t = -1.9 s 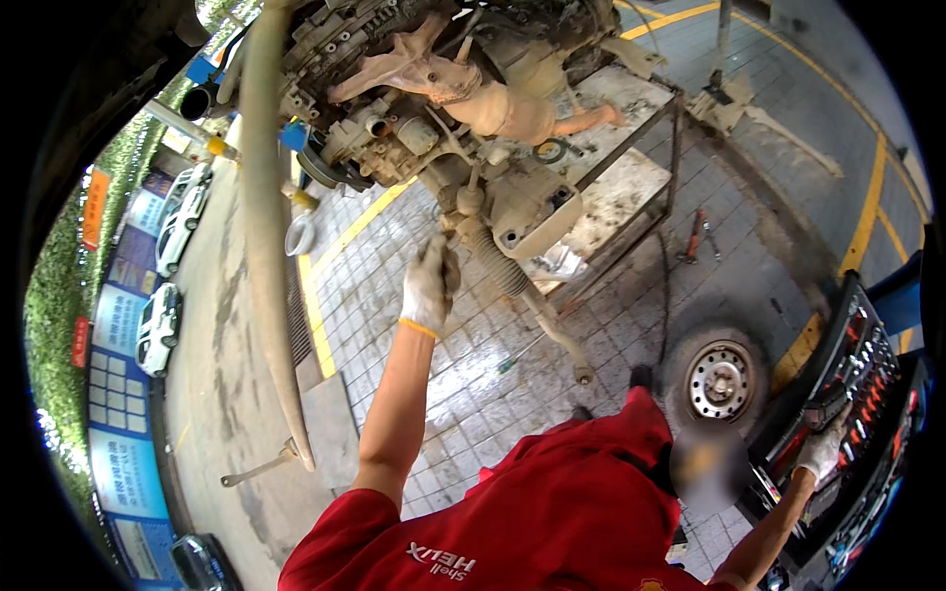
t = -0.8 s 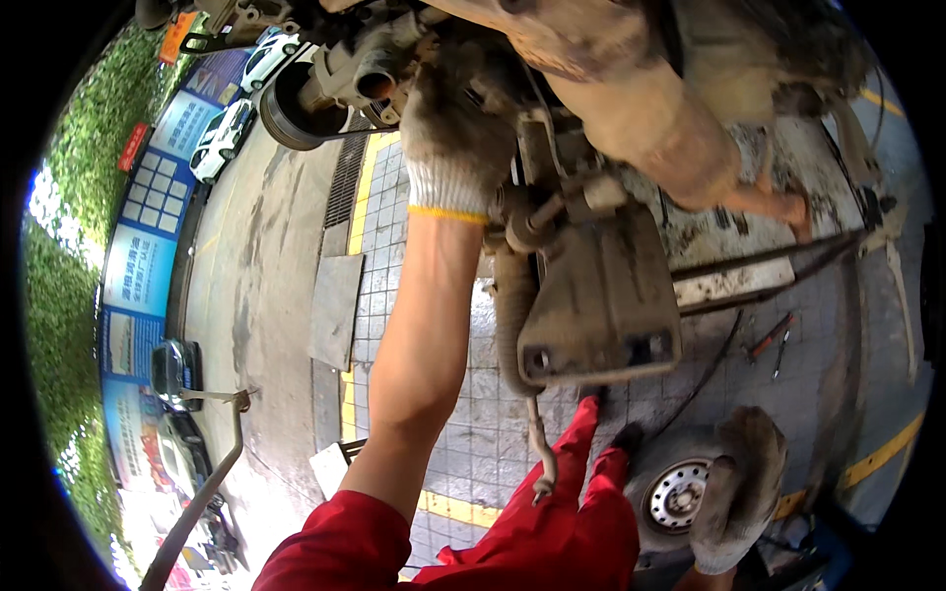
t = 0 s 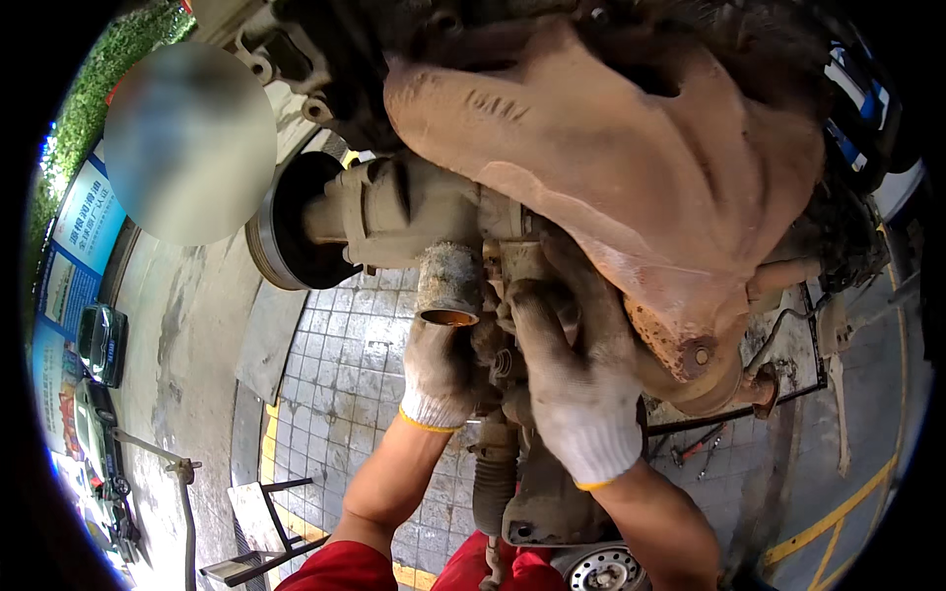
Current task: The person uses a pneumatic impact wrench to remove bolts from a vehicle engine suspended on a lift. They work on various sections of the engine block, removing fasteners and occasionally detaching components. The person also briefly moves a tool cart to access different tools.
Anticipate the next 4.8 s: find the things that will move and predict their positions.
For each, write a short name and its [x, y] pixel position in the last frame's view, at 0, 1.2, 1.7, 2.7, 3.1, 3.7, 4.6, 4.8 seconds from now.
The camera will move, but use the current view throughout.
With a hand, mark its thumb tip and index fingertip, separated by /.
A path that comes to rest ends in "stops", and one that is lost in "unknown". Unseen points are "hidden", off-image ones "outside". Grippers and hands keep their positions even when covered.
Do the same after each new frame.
left hand: [456, 293]/[484, 260] [544, 577]/[548, 574] [574, 569]/[592, 554] [383, 587]/[385, 577] [313, 542]/[313, 531] [308, 543]/[311, 539] [240, 401]/[250, 397] [250, 404]/[257, 404]
right hand: [516, 312]/[547, 255] [683, 548]/[675, 527] [576, 500]/[568, 501] [588, 491]/[591, 482] [503, 568]/[522, 554] [245, 548]/[247, 537] [189, 468]/[207, 470] [199, 459]/[207, 465]

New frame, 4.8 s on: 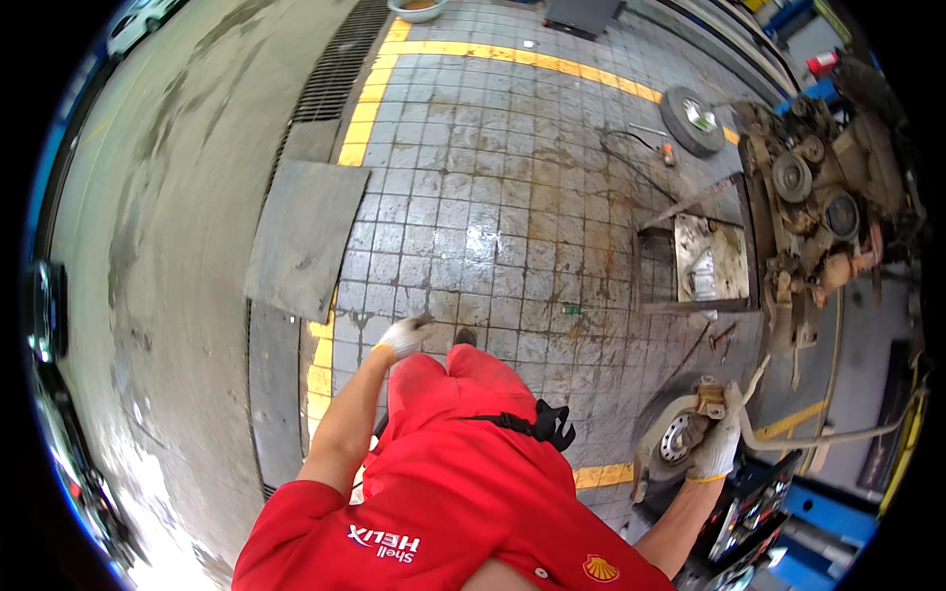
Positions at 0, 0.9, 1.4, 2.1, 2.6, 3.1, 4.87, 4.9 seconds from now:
left hand: [432, 327]/[425, 326] [444, 147]/[438, 152] [493, 156]/[486, 150] [513, 172]/[510, 173] [683, 259]/[680, 250] [535, 170]/[535, 167] [562, 388]/[560, 376] [566, 386]/[564, 373]
right hand: [735, 385]/[710, 396] [617, 368]/[601, 352] [401, 335]/[388, 332] [354, 261]/[348, 251] [385, 252]/[382, 245] [420, 281]/[417, 279] [548, 542]/[548, 535] [553, 546]/[552, 539]

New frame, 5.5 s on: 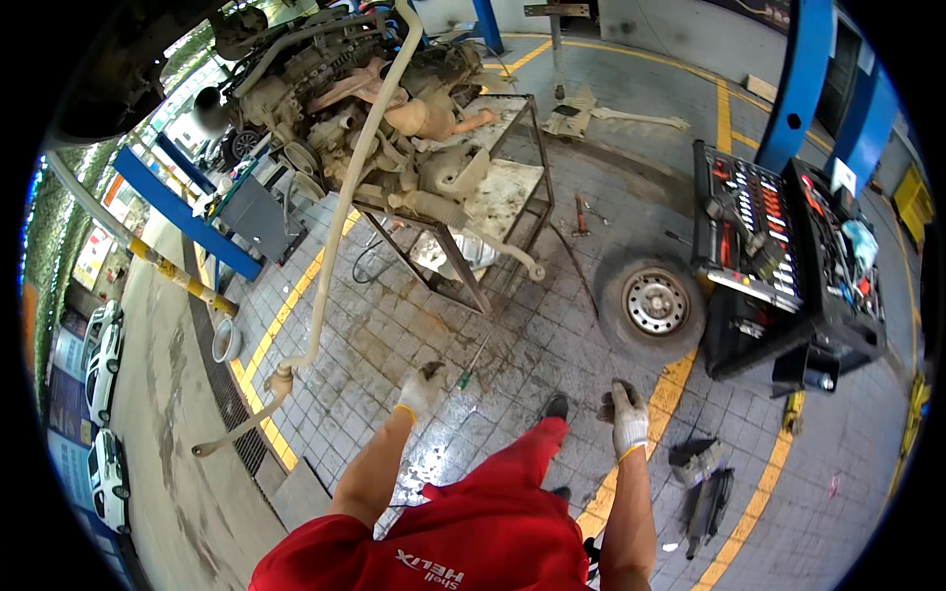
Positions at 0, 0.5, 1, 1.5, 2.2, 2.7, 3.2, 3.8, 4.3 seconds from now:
rusty exhaust manifold with catalytic converter: [402, 108] [402, 108] [402, 108] [394, 120] [377, 137] [389, 125] [420, 143] [510, 201] [561, 213]
left hand: [443, 372]/[443, 369] [400, 170]/[395, 180] [380, 91]/[363, 113] [376, 101]/[368, 114] [375, 109]/[355, 120] [395, 93]/[382, 99] [459, 111]/[444, 110] [553, 172]/[539, 170] [582, 187]/[570, 182]
right hand: [620, 386]/[615, 383] [584, 217]/[580, 218] [562, 160]/[557, 165] [596, 146]/[591, 153] [478, 118]/[473, 133] [489, 117]/[491, 122] [540, 123]/[535, 128] [624, 209]/[618, 216] [652, 274]/[651, 276]

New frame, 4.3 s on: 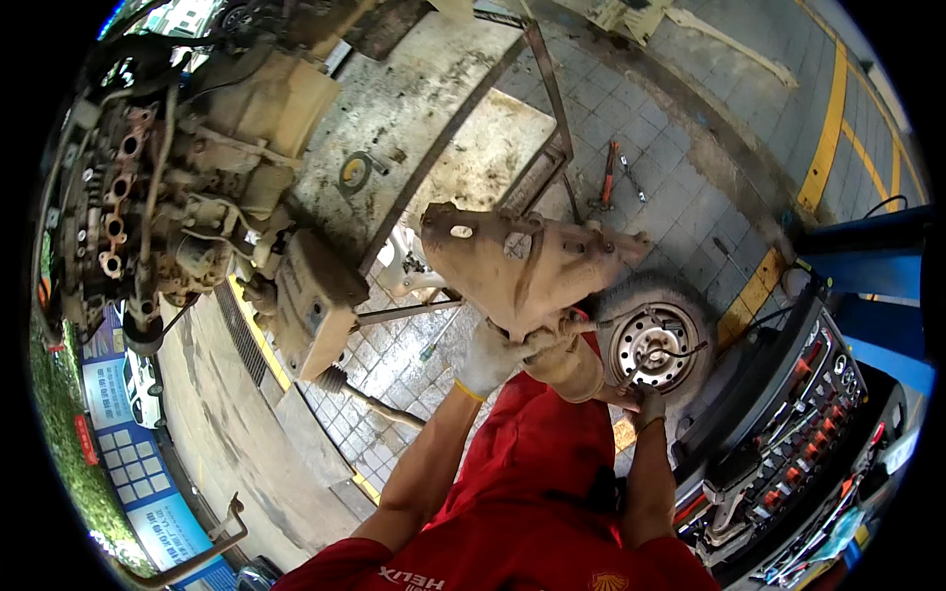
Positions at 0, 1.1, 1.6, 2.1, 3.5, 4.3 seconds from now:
rusty exhaust manifold with catalytic converter: [532, 288] [469, 172] [468, 181] stops
left hand: [545, 342]/[535, 307] [471, 133]/[457, 138] [510, 232]/[490, 225] [547, 347]/[539, 327] [435, 439]/[445, 443] [429, 425]/[431, 434]
right hand: [642, 379]/[637, 384] [502, 258]/[496, 261] [496, 265]/[486, 265] [522, 333]/[512, 330] [529, 390]/[529, 375] [707, 463]/[724, 447]

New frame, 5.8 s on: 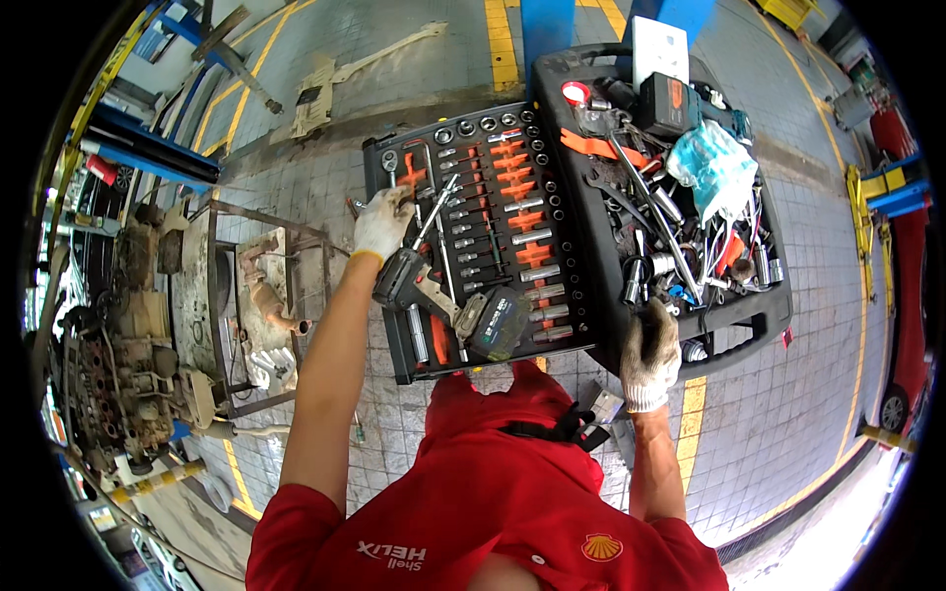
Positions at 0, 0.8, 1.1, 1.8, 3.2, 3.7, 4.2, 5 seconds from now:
dark gray impact wrench: [448, 303] [448, 303] [448, 303] [448, 303] [464, 395] [427, 387] [352, 542] outside
short chrome socket: hidden hidden hidden [555, 214] hidden hidden [332, 583] outside
long chrome socket: [358, 205] [553, 228] hidden hidden hidden hidden hidden hidden
left hand: [408, 205]/[405, 188] [549, 226]/[557, 217] [558, 231]/[559, 224] [553, 217]/[553, 205] [445, 266]/[454, 287] [345, 388]/[351, 376] [316, 588]/[309, 576] outside
right hand: [640, 322]/[655, 302] [641, 332]/[654, 316] [640, 332]/[654, 317] [646, 331]/[658, 315] [481, 417]/[457, 357] [432, 433]/[417, 413] [373, 557]/[360, 549] outside

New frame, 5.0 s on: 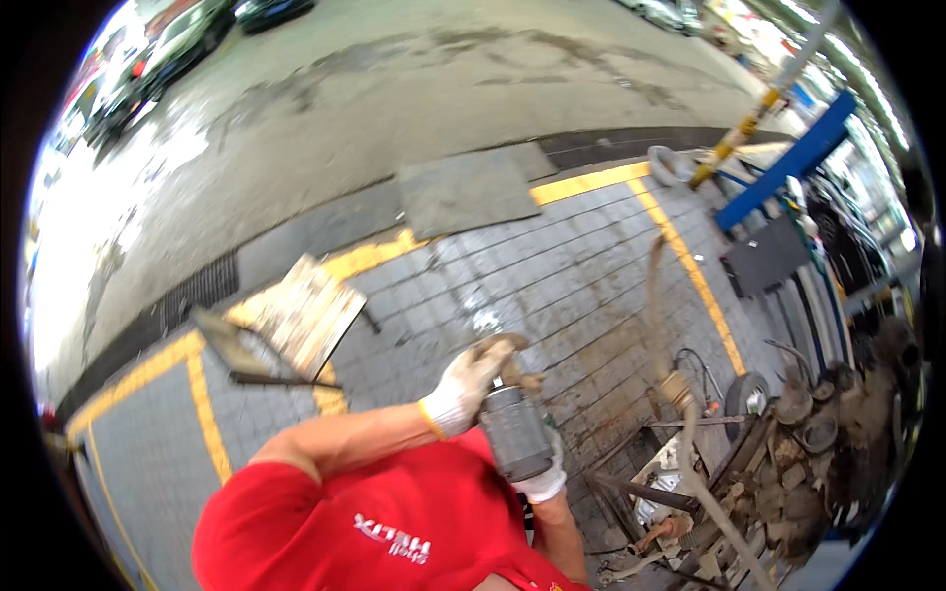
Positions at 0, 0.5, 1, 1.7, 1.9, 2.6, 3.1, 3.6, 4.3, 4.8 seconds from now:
dark gray impact wrench: [514, 431] [480, 250] [564, 197] [700, 265] [740, 287] [771, 380] [782, 395] [775, 395] stops
short chrome socket: [497, 381] [472, 179] [593, 139] [730, 258] [771, 273] [806, 380] [813, 400] stops
left hand: [507, 344]/[523, 345] [479, 153]/[492, 160] [611, 127]/[615, 141] [765, 230]/[756, 253] [788, 260]/[782, 274] [809, 372]/[801, 379] [819, 393]/[811, 400] stops
right hand: [491, 452]/[496, 423] [471, 250]/[485, 211] [551, 195]/[587, 177] [702, 240]/[709, 257] [749, 252]/[751, 260] [780, 349]/[792, 369] [794, 371]/[803, 392] [787, 370]/[790, 389] stops

